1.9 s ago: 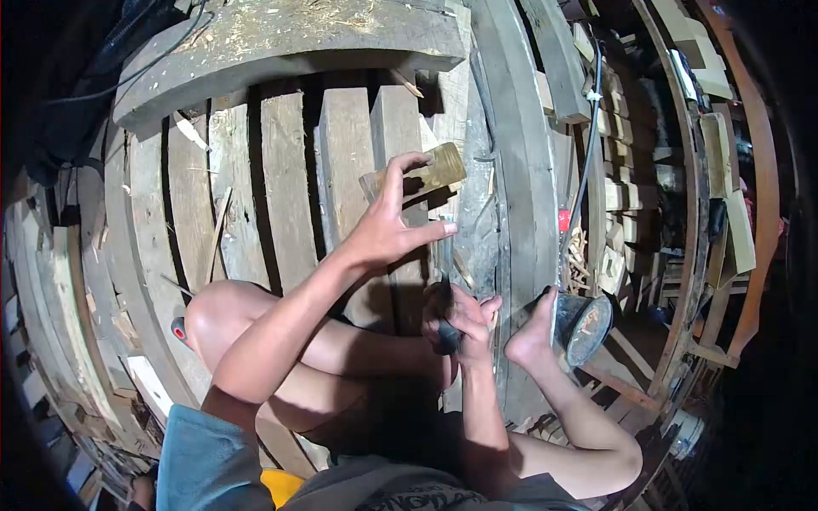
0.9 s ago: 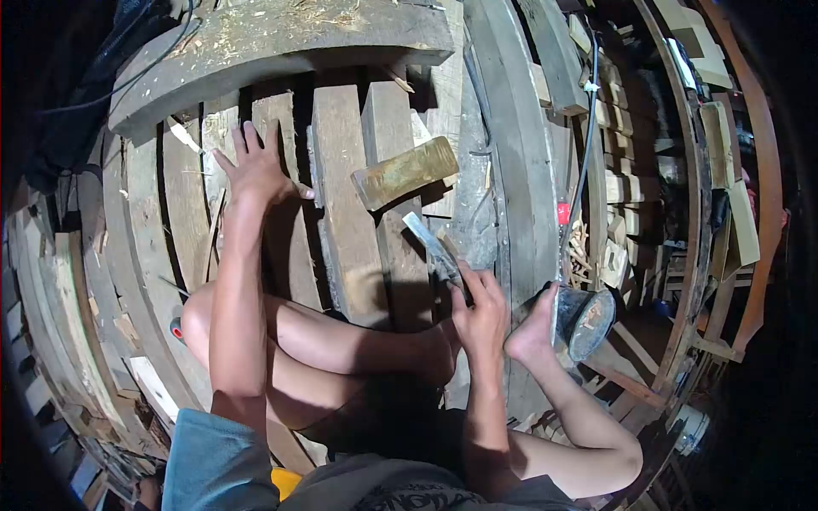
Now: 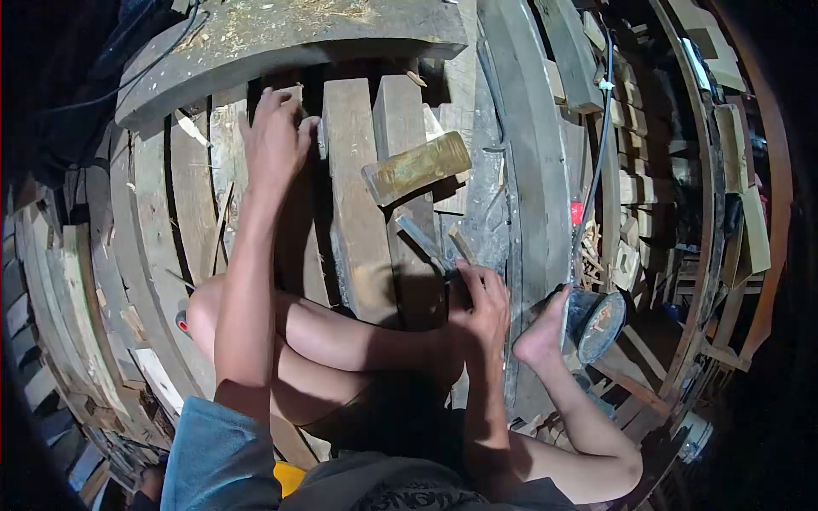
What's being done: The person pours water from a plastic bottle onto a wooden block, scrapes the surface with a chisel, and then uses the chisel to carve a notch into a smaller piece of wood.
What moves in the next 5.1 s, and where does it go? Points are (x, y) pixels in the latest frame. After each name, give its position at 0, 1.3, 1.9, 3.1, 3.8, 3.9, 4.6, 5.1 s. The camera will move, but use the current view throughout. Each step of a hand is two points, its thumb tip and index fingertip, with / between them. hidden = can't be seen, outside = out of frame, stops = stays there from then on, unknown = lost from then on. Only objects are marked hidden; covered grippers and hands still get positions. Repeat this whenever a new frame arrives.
steel chisel with dark handle: (441, 262) (465, 253) (466, 249) (464, 252) (454, 263) (456, 262) (450, 262) (463, 267)
left hand: (308, 124)/(298, 112) (386, 137)/(388, 134) (436, 212)/(454, 186) (446, 203)/(449, 173) (443, 197)/(449, 192) (446, 210)/(452, 189) (447, 205)/(437, 190) (430, 174)/(434, 158)
right hand: (463, 289)/(462, 263) (470, 288)/(480, 256) (469, 284)/(480, 256) (460, 282)/(473, 256) (465, 289)/(442, 266) (467, 288)/(443, 264) (464, 282)/(437, 266) (474, 290)/(445, 275)

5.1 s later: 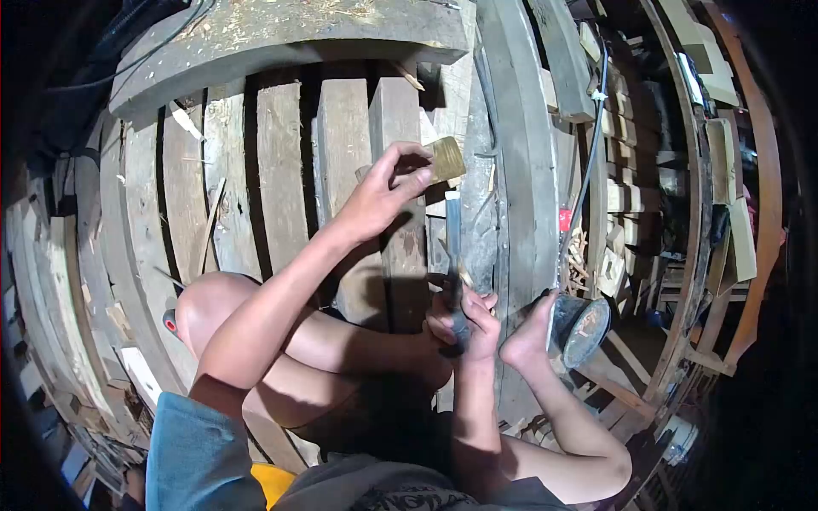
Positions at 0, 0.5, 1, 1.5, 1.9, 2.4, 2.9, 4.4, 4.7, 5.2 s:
steel chisel with dark handle: (455, 271) (452, 271) (460, 275) (441, 264) (437, 261) (451, 259) (472, 264) (555, 293) (580, 303) (618, 319)
left hand: (428, 178)/(431, 162) (447, 217)/(437, 160) (415, 164)/(415, 176) (449, 238)/(442, 189) (438, 197)/(433, 195) (376, 157)/(338, 87) (258, 158)/(200, 106) (282, 405)/(256, 402) (259, 400)/(231, 399) (329, 383)/(309, 373)
right hand: (466, 294)/(437, 279) (465, 293)/(432, 276) (473, 294)/(437, 276) (443, 286)/(432, 273) (434, 288)/(438, 273) (439, 288)/(456, 260) (462, 290)/(475, 266) (571, 287)/(570, 259) (551, 295)/(549, 269) (602, 341)/(613, 315)

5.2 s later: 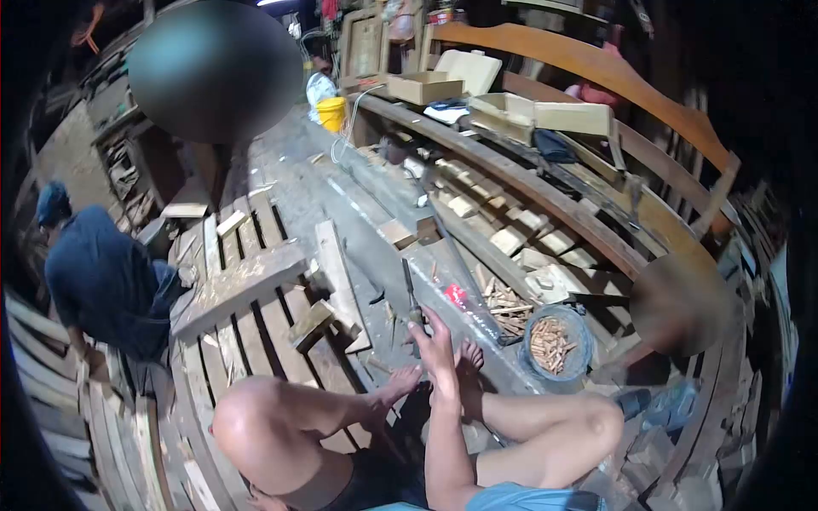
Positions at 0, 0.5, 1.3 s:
steel chisel with dark handle: (413, 301) (451, 329) (413, 322)
left hand: (311, 465)/(295, 458) (398, 396)/(395, 381) (359, 337)/(366, 334)
right hand: (409, 323)/(416, 304) (440, 345)/(456, 330) (400, 345)/(418, 327)

